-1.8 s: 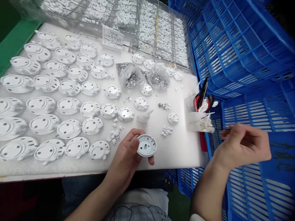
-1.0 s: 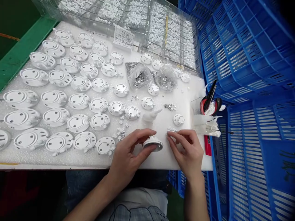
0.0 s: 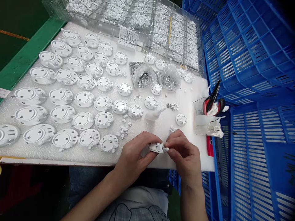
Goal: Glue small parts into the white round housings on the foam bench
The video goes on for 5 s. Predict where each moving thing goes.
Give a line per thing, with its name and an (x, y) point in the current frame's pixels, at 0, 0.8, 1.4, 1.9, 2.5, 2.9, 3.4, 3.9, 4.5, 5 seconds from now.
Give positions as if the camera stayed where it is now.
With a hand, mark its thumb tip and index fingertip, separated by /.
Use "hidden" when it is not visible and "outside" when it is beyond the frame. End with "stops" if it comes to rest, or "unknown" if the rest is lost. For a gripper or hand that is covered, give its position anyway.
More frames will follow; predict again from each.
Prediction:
white round housing: (157, 148) (157, 150) (160, 152) (159, 152) (159, 150) (159, 150) (160, 151) (160, 153) (163, 155) (164, 160)
left hand: (160, 146)/(164, 148) (157, 148)/(163, 149) (160, 149)/(164, 151) (157, 149)/(163, 151) (154, 148)/(166, 147) (156, 149)/(168, 147) (160, 153)/(168, 148) (159, 155)/(167, 147) (167, 161)/(170, 153) (166, 176)/(172, 154)
right hand: (163, 148)/(162, 146) (162, 150)/(161, 148) (166, 152)/(166, 152) (163, 150)/(164, 150) (162, 155)/(163, 147) (161, 152)/(163, 144) (164, 151)/(167, 149) (166, 150)/(164, 150) (166, 152)/(173, 151) (164, 154)/(172, 156)

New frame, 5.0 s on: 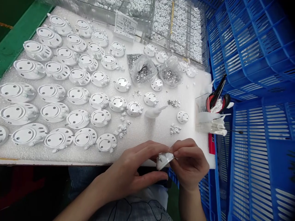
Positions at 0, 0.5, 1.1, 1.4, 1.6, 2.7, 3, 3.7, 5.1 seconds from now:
white round housing: (165, 160) (159, 160) (161, 158) (161, 158) (161, 158) (155, 155) (160, 145) (163, 144) (163, 144)
translucent glue bottle: (152, 117) (152, 117) (152, 117) (152, 117) (152, 117) (196, 119) (209, 107) (206, 138) (202, 138)
left hand: (167, 177)/(173, 155) (164, 174)/(169, 155) (163, 172)/(167, 153) (163, 172)/(168, 153) (163, 171)/(169, 154) (164, 173)/(155, 147) (159, 135)/(158, 138) (167, 133)/(160, 138) (169, 135)/(159, 138)
right hand: (165, 154)/(173, 157) (167, 154)/(161, 158) (164, 152)/(169, 154) (163, 153)/(167, 154) (162, 154)/(168, 154) (192, 122)/(192, 117) (219, 111)/(203, 113) (204, 128)/(196, 145) (197, 129)/(196, 146)

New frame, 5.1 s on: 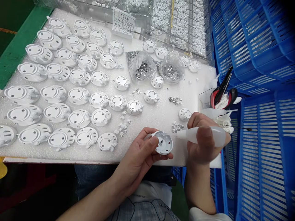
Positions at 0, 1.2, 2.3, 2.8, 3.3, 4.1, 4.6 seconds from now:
translucent glue bottle: (204, 136) (168, 112) stops
thin metal needle tool: (235, 128) hidden hidden (197, 129) (189, 130) (194, 128) (194, 130)
left hand: (168, 133)/(159, 137) (162, 134)/(159, 136) (168, 134)/(160, 136) (160, 130)/(159, 139) (160, 129)/(160, 141) (163, 130)/(158, 143) (161, 128)/(159, 140)
right hand: (199, 126)/(199, 145) (201, 114)/(213, 106) unknown

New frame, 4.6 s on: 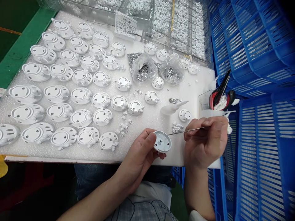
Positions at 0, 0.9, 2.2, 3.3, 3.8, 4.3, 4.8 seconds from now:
white round housing: (162, 142) (159, 140) (141, 139) (148, 112) (150, 115) stops
white round housing: (185, 115) (185, 115) (185, 115) (184, 114) (207, 122) (158, 146) (159, 144)
thin metal needle tool: (194, 130) hidden (236, 129) stops
left hand: (162, 128)/(159, 139) (154, 125)/(161, 140) (142, 142)/(151, 136) (152, 123)/(161, 115) (158, 162)/(171, 161) (157, 154)/(156, 138) (156, 152)/(158, 135)

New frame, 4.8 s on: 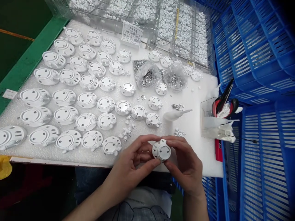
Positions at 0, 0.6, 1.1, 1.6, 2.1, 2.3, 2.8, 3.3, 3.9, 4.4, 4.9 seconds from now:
white round housing: (162, 150) (164, 155) (168, 160) (158, 150) (159, 151) stops
tiny silver part: hidden hidden hidden hidden hidden hidden (191, 109) (180, 152) (182, 151) (181, 148) (181, 151)
left hand: (158, 159)/(161, 141) (158, 161)/(167, 147) (162, 160)/(167, 162) (159, 150)/(165, 147) (158, 152)/(164, 149) stops
right hand: (164, 160)/(164, 144) (167, 155)/(168, 147) (174, 160)/(176, 156) (188, 113)/(184, 111) (179, 108)/(176, 108) (181, 107)/(178, 108) (191, 108)/(189, 111) (182, 153)/(178, 152) (184, 153)/(182, 154) (184, 152)/(181, 152) (183, 153)/(181, 156)

